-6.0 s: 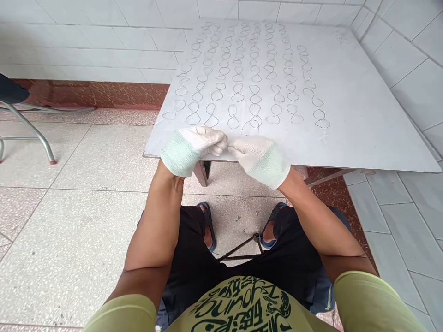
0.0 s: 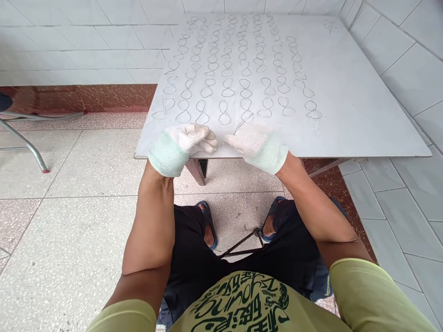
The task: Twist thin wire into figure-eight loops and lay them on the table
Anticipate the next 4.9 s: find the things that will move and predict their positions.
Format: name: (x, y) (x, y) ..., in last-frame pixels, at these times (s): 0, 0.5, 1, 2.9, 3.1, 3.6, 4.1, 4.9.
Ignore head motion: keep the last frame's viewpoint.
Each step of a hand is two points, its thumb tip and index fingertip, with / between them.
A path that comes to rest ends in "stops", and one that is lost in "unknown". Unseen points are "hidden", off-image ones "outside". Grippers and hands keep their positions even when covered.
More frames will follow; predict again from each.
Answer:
thin dark wire: (235, 132) (220, 120) (232, 125) (232, 129) (225, 132) (228, 139) stops
right hand: (237, 140)/(228, 145) (228, 130)/(215, 130) (222, 130)/(229, 142) (244, 106)/(240, 124) (238, 125)/(227, 128) (236, 141)/(246, 148) (231, 139)/(244, 150) (231, 137)/(240, 149)

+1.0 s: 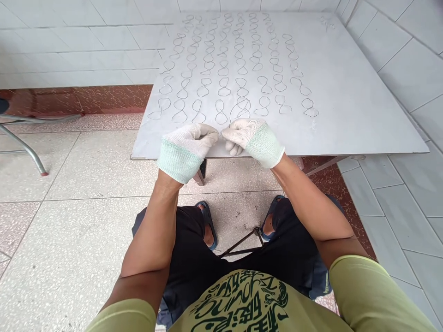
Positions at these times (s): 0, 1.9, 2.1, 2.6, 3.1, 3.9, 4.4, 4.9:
thin dark wire: (228, 125) (228, 129) (221, 132) (224, 138) (221, 138) (222, 138) (224, 130) (225, 126)
left hand: (216, 136)/(219, 143) (214, 130)/(213, 139) (218, 132)/(217, 140) (223, 136)/(215, 146) (220, 129)/(211, 142) (217, 134)/(212, 142) (217, 126)/(218, 137) (220, 126)/(221, 133)
right hand: (219, 130)/(225, 141) (240, 105)/(236, 123) (234, 125)/(223, 127) (233, 140)/(242, 147) (227, 139)/(240, 149) (227, 137)/(237, 149) (230, 125)/(232, 141) (232, 120)/(232, 137)

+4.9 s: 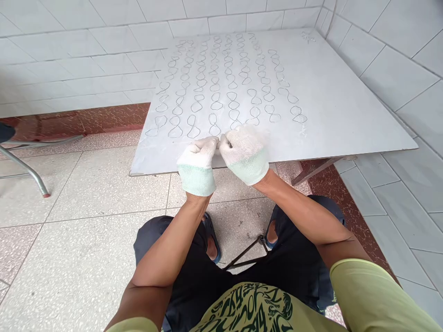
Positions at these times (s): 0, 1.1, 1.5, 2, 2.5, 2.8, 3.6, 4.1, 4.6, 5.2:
thin dark wire: (219, 138) (217, 133) (215, 131) (210, 130) (213, 132) (215, 132) (216, 143) (216, 138) (214, 138) (214, 141)
left hand: (213, 138)/(215, 145) (215, 137)/(220, 143) (211, 135)/(216, 139) (205, 132)/(210, 136) (207, 130)/(208, 141) (210, 133)/(208, 145) (217, 137)/(208, 155) (214, 128)/(208, 147) (216, 140)/(208, 151) (213, 133)/(205, 149)
right hand: (225, 132)/(227, 147) (221, 135)/(221, 146) (219, 146)/(212, 131) (215, 137)/(209, 136) (217, 132)/(214, 148) (219, 132)/(212, 139) (216, 145)/(221, 155) (222, 137)/(221, 151) (217, 136)/(217, 149) (218, 142)/(212, 147)

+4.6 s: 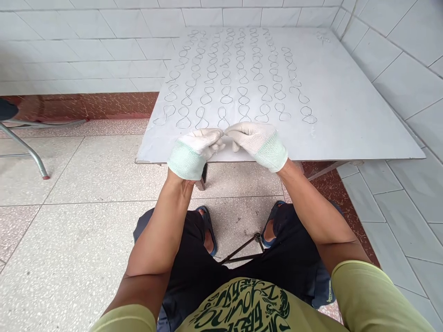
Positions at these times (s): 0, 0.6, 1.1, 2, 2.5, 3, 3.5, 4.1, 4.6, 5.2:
thin dark wire: (224, 131) (224, 134) (223, 136) (230, 136) (233, 134) (228, 136) (225, 133) (237, 132) (236, 122) (233, 132)
left hand: (227, 133)/(217, 144) (224, 126)/(214, 142) (229, 132)/(216, 149) (232, 133)/(218, 152) (236, 132)/(225, 149) (228, 133)/(219, 145) (224, 133)/(219, 144) (232, 135)/(226, 141) (225, 133)/(217, 141) (230, 135)/(223, 143)
right hand: (227, 130)/(226, 143) (227, 136)/(220, 141) (228, 137)/(223, 146) (234, 134)/(228, 143) (236, 136)/(230, 141) (231, 133)/(228, 147) (233, 137)/(225, 132) (230, 118)/(235, 103) (245, 125)/(241, 119) (231, 120)/(240, 138)

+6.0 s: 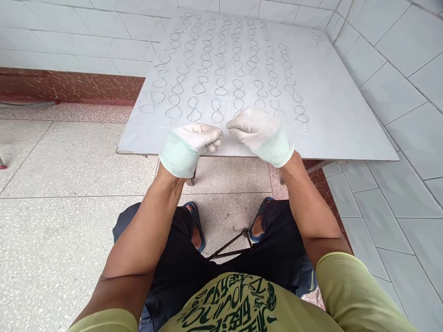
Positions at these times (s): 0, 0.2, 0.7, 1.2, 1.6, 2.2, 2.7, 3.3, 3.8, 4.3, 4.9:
left hand: (224, 128)/(217, 142) (224, 129)/(217, 144) (221, 129)/(217, 139) (220, 128)/(214, 138) (222, 126)/(213, 142) (218, 126)/(222, 136) (219, 120)/(216, 132) (219, 125)/(222, 123) (226, 125)/(219, 143) (221, 126)/(218, 130) (220, 134)/(219, 122)
right hand: (229, 128)/(229, 139) (226, 133)/(242, 144) (225, 133)/(243, 145) (226, 127)/(235, 143) (225, 126)/(235, 141) (222, 126)/(224, 140) (224, 122)/(231, 144) (229, 122)/(234, 135) (225, 121)/(227, 133) (223, 121)/(225, 134) (212, 127)/(232, 147)

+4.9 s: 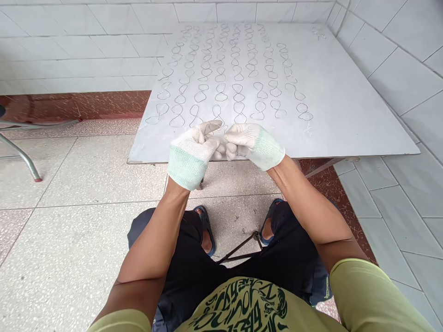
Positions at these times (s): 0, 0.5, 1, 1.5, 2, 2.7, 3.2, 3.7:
thin dark wire: (223, 134) (221, 135) (220, 136) (215, 139) (216, 135) (221, 145) (216, 141) (210, 138)
left hand: (221, 138)/(219, 127) (218, 139)/(218, 127) (228, 132)/(218, 155) (225, 136)/(222, 152) (228, 132)/(220, 148) (219, 136)/(210, 147) (224, 135)/(206, 150) (216, 123)/(209, 138)
right hand: (212, 133)/(232, 151) (219, 116)/(228, 146) (214, 124)/(231, 152) (208, 134)/(224, 158) (212, 130)/(226, 153) (227, 147)/(239, 157) (223, 139)/(231, 150) (221, 135)/(222, 145)

